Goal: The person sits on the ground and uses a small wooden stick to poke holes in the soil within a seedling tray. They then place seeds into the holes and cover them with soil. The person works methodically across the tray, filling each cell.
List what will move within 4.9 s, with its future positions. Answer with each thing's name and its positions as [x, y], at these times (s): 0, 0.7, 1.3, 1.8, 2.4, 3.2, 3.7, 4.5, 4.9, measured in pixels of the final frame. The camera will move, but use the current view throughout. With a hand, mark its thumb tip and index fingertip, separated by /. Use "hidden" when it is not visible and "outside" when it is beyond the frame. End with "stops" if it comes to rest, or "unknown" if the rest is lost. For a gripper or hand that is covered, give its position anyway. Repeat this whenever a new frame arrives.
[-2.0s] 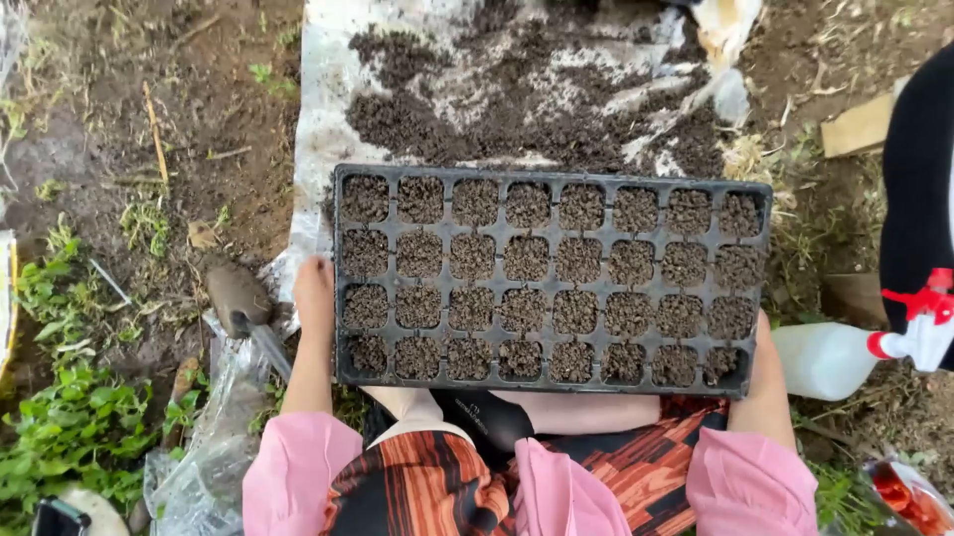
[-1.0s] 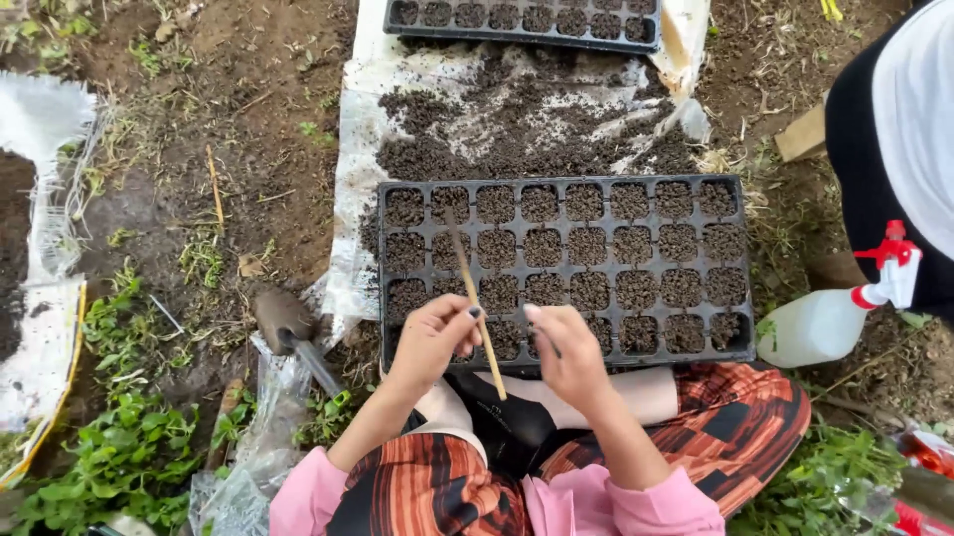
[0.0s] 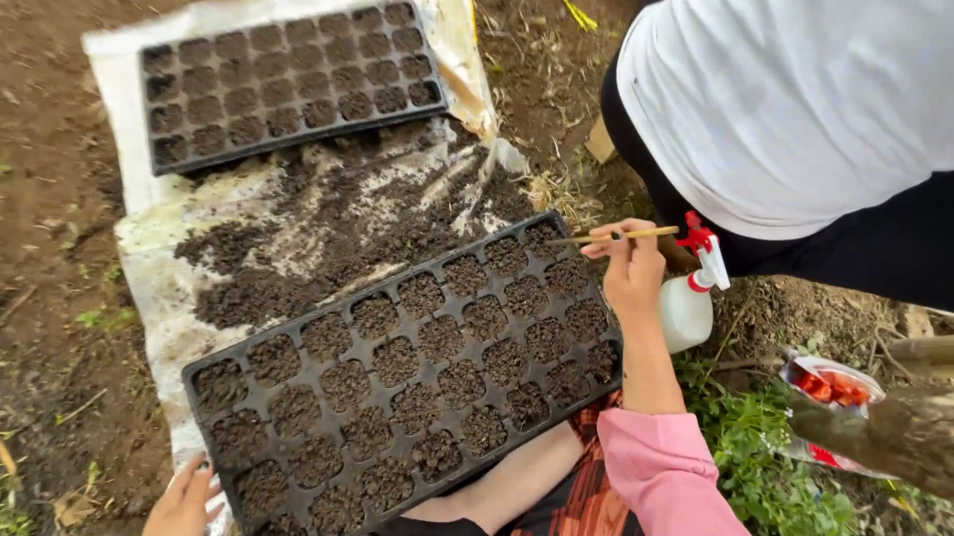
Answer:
thin wooden poking stick: [611, 237] [572, 228] [563, 230] [580, 228] [535, 244] [534, 247] [536, 249] [499, 252] [493, 257]
left hand: [197, 457]/[195, 456] [224, 460]/[209, 473] [216, 456]/[204, 476] [214, 461]/[205, 480] [212, 460]/[204, 478] [211, 461]/[209, 473] [212, 463]/[211, 466] stops
right hand: [625, 232]/[622, 232] [561, 231]/[558, 233] [563, 231]/[553, 218] [581, 220]/[578, 221] [535, 243]/[531, 244] [525, 253]/[527, 243] [530, 243]/[524, 243] [489, 269]/[482, 231] [491, 263]/[479, 255]

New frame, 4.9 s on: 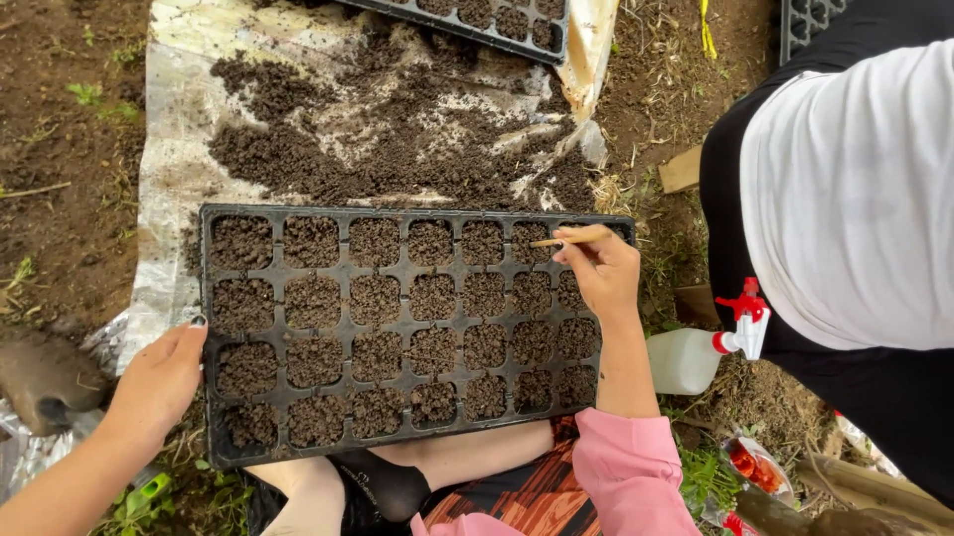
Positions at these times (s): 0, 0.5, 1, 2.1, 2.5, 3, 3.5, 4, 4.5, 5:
black seedling tray filled with soil: [429, 325] [430, 324] [432, 321] [454, 319] stops
thin wooden poking stick: [569, 240] [608, 246] [531, 239] [518, 228] [512, 233] [415, 213] [420, 226] [421, 226] [430, 224] [432, 226]
left hand: [199, 323]/[188, 323] [199, 323]/[193, 321] [202, 318]/[196, 315] [506, 241]/[521, 219] [496, 241]/[514, 229] [418, 230]/[425, 223] [428, 234]/[419, 235] [435, 241]/[424, 223] [436, 236]/[441, 206] [429, 235]/[434, 224]
right hand: [564, 244]/[557, 231] [598, 233]/[593, 233] [523, 233]/[521, 232] [660, 412]/[670, 406] [647, 400]/[654, 397] [645, 398]/[648, 395] [651, 397]/[655, 390] [645, 342]/[636, 319] stops

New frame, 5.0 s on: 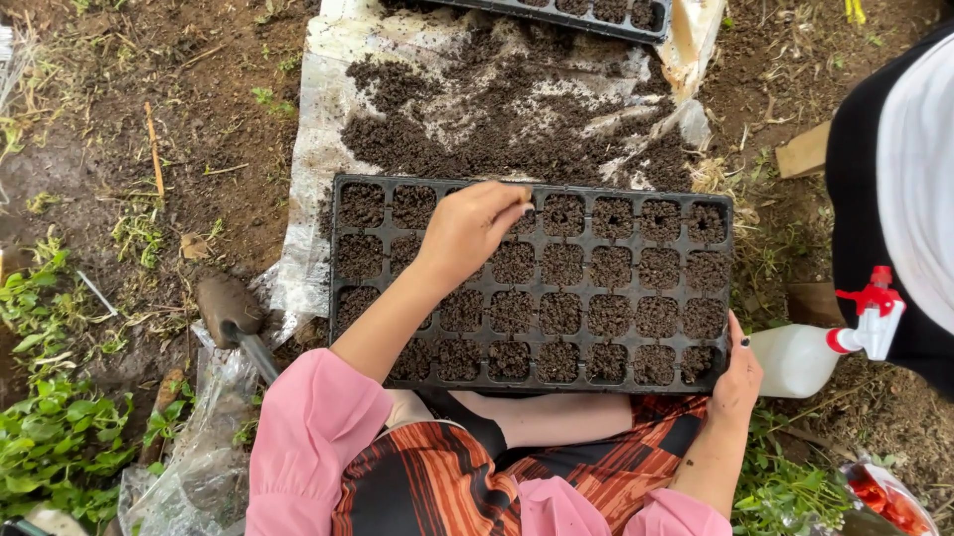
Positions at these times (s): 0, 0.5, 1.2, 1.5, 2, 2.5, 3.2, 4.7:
thin wooden poking stick: [523, 201] [450, 192] [464, 207] [460, 206] [467, 198] [380, 191] [393, 193] [306, 197]
left hand: [520, 208]/[525, 199] [452, 203]/[454, 200] [466, 219]/[467, 178] [464, 216]/[460, 185] [468, 210]/[468, 200] [398, 199]/[397, 202] [411, 200]/[399, 208] [321, 196]/[319, 195]

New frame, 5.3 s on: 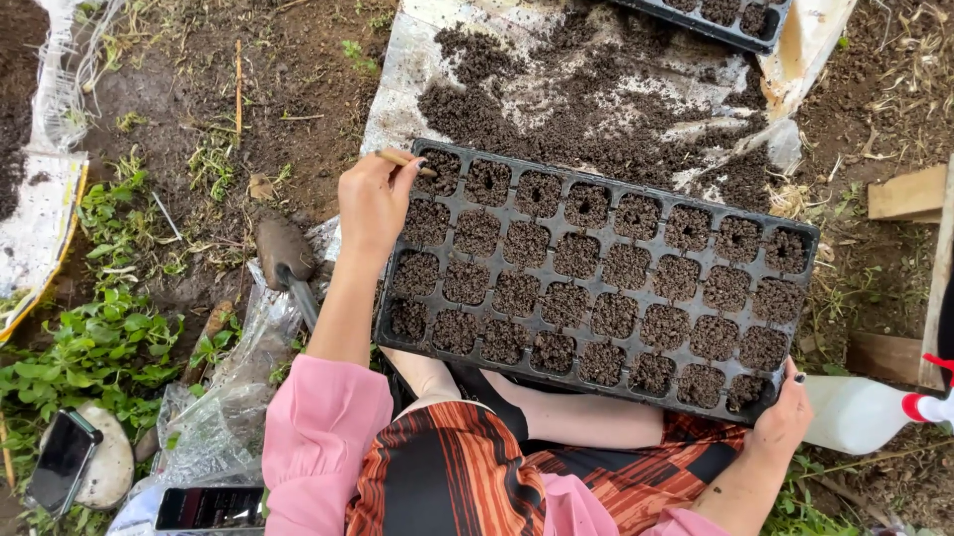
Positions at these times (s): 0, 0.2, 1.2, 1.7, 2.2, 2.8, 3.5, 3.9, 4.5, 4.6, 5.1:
thin wooden poking stick: [404, 162] [418, 160] [378, 193] [394, 226] [404, 229] [408, 227] [372, 282] [381, 284] [403, 280] [400, 281] [372, 293]
left hand: [418, 164]/[416, 161] [438, 161]/[420, 180] [395, 191]/[392, 181] [409, 228]/[407, 219] [413, 235]/[417, 213] [422, 236]/[414, 235] [385, 289]/[388, 283] [396, 288]/[401, 280] [421, 290]/[409, 270] [411, 288]/[416, 273] [395, 297]/[396, 287]

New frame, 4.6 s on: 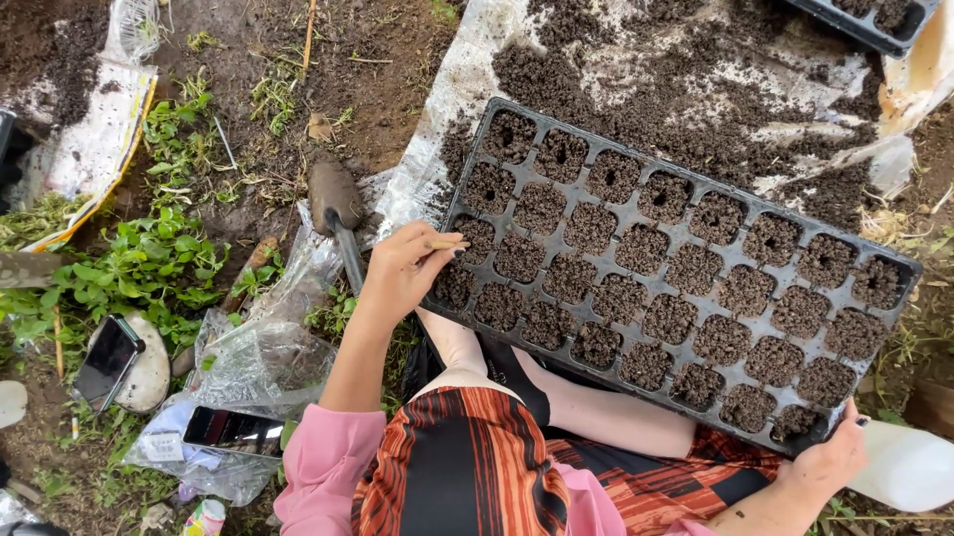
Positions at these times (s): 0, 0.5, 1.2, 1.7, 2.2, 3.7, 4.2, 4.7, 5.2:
black seedling tray filled with soil: [656, 283] [658, 283] [658, 285] [659, 284] [633, 266] stops
thin wooden poking stick: [447, 244] [420, 252] [413, 299] [430, 304] [419, 306] [608, 197] [568, 213] [561, 211] [607, 228]
left hand: [457, 253]/[466, 239] [442, 259]/[445, 249] [433, 299]/[435, 294] [438, 306]/[442, 297] [436, 309]/[425, 299] [422, 245]/[424, 227] stops
right hand: [838, 422]/[856, 399] [836, 420]/[857, 400] [837, 423]/[854, 399] [858, 425]/[849, 394] [892, 461]/[908, 432] [574, 203]/[573, 202] [560, 217]/[551, 208] [543, 219]/[546, 199] [573, 223]/[566, 222]

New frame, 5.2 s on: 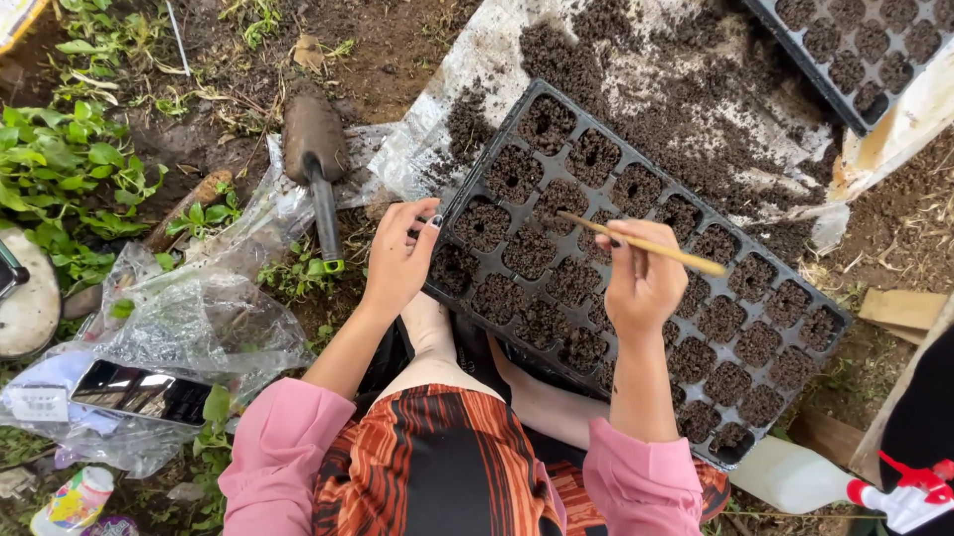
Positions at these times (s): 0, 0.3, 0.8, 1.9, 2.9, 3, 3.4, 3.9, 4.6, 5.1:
thin wooden poking stick: [641, 244] [608, 271] [564, 276] [562, 275] [547, 325] [528, 325] [523, 327] [528, 332] [711, 299] [653, 265]
right hand: [607, 232]/[600, 230] [593, 263]/[585, 263] [540, 265]/[555, 253] [546, 269]/[543, 259] [525, 315]/[525, 314] [515, 314]/[512, 318] [509, 318]/[504, 311] [504, 326]/[512, 308] [689, 285]/[678, 286] [644, 250]/[636, 253]

